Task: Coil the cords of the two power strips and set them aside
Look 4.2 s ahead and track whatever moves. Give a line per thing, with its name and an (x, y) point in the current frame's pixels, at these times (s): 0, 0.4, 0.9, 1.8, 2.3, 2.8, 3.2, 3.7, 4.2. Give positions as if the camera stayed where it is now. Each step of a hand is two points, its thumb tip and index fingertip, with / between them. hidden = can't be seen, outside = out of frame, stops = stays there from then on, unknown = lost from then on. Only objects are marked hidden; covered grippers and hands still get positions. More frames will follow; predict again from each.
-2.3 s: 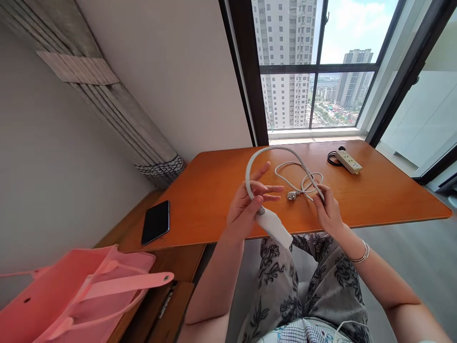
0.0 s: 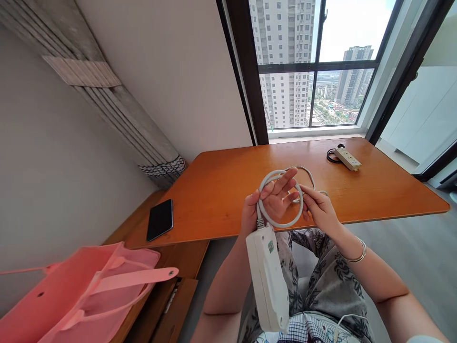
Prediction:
white power strip with blue sockets and grey cord: (268, 274) (272, 222) (276, 237) (278, 263) (261, 278) (264, 276) (265, 245) (259, 237) (279, 252)
left hand: (257, 183)/(271, 198) (238, 179)/(246, 185) (275, 195)/(280, 197) (278, 210)/(291, 220) (268, 210)/(273, 222) (246, 190)/(258, 206) (217, 181)/(240, 195) (211, 186)/(233, 198) (277, 203)/(292, 200)
right hand: (303, 196)/(291, 188) (294, 224)/(284, 213) (293, 229)/(290, 225) (281, 216)/(283, 178) (299, 193)/(293, 195) (292, 191)/(282, 189) (289, 220)/(281, 209) (311, 212)/(308, 211) (290, 210)/(286, 201)

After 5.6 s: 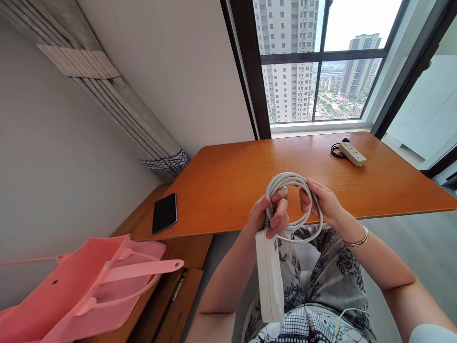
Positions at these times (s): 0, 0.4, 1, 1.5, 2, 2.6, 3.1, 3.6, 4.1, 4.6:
white power strip with blue sockets and grey cord: (269, 273) (275, 258) (287, 231) (275, 221) (283, 244) (271, 270) (257, 276) (273, 272) (286, 253) (288, 239)
left hand: (266, 195)/(271, 204) (254, 189)/(258, 195) (276, 214)/(270, 207) (253, 195)/(245, 195) (292, 214)/(289, 204) (303, 245)/(312, 228) (277, 229)/(281, 218) (284, 217)/(280, 210) (291, 196)/(291, 195) (286, 191)/(281, 184)
right hand: (306, 182)/(299, 189) (301, 206)/(295, 200) (298, 213)/(288, 194) (312, 208)/(300, 198) (301, 230)/(290, 228) (305, 225)/(302, 213) (310, 187)/(304, 189) (311, 189)/(299, 181) (301, 201)/(297, 193) (305, 197)/(306, 195)

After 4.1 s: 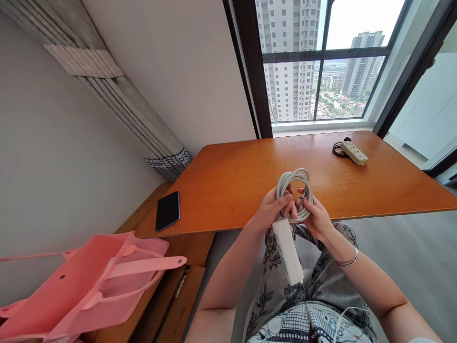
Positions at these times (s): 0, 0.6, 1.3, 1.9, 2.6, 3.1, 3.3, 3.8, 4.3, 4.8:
white power strip with blue sockets and grey cord: (287, 251) (289, 237) (299, 229) (307, 203) (313, 207) (313, 205) (312, 207) (326, 198) (378, 179) (377, 181)
left hand: (293, 194)/(292, 193) (287, 189)/(283, 182) (286, 199)/(282, 194) (287, 202)/(285, 195) (291, 186)/(293, 198) (292, 185)/(299, 194) (295, 186)/(300, 195) (298, 186)/(300, 190) (292, 194)/(290, 194) (292, 196)/(290, 196)
right hand: (302, 199)/(298, 191) (306, 195)/(307, 193) (305, 198)/(308, 194) (307, 209)/(307, 200) (313, 205)/(312, 203) (311, 200)/(312, 206) (310, 202)/(311, 208) (325, 192)/(325, 194) (379, 172)/(375, 179) (375, 171)/(377, 169)

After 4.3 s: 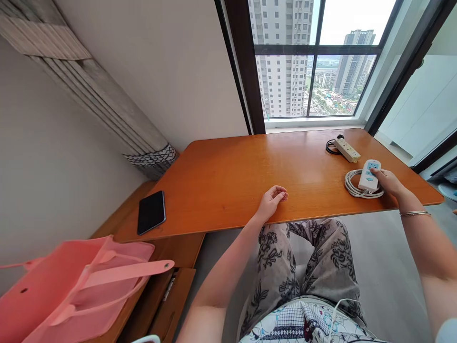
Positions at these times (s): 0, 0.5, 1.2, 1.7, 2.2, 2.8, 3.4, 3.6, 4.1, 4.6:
left hand: (286, 192)/(284, 192) (287, 195)/(284, 194) (288, 196)/(286, 195) (288, 198)/(286, 198) (283, 184)/(282, 184) (266, 172)/(266, 173) (268, 174)/(269, 175) stops
right hand: (371, 169)/(367, 176) (366, 169)/(368, 167) (330, 191)/(326, 190) (287, 172)/(283, 173) (288, 178)/(284, 179) (289, 181)/(285, 182) stops

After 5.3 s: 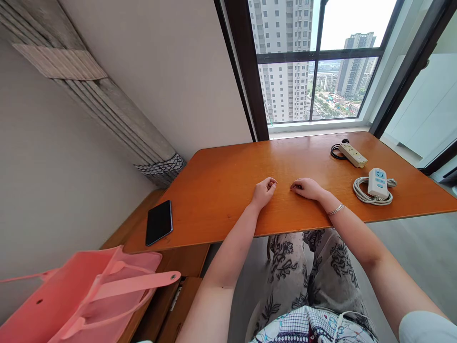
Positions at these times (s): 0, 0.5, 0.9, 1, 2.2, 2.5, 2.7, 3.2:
right hand: (294, 189)/(290, 190) (294, 189)/(290, 190) (294, 189)/(290, 190) (294, 189)/(290, 190) (293, 189)/(289, 189) (302, 177)/(299, 168) (338, 181)/(342, 171) (361, 193)/(388, 181)

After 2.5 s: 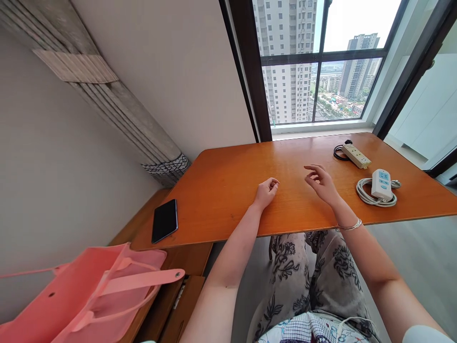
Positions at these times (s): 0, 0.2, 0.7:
right hand: (305, 178)/(302, 168) (341, 182)/(345, 171) (364, 194)/(393, 183)

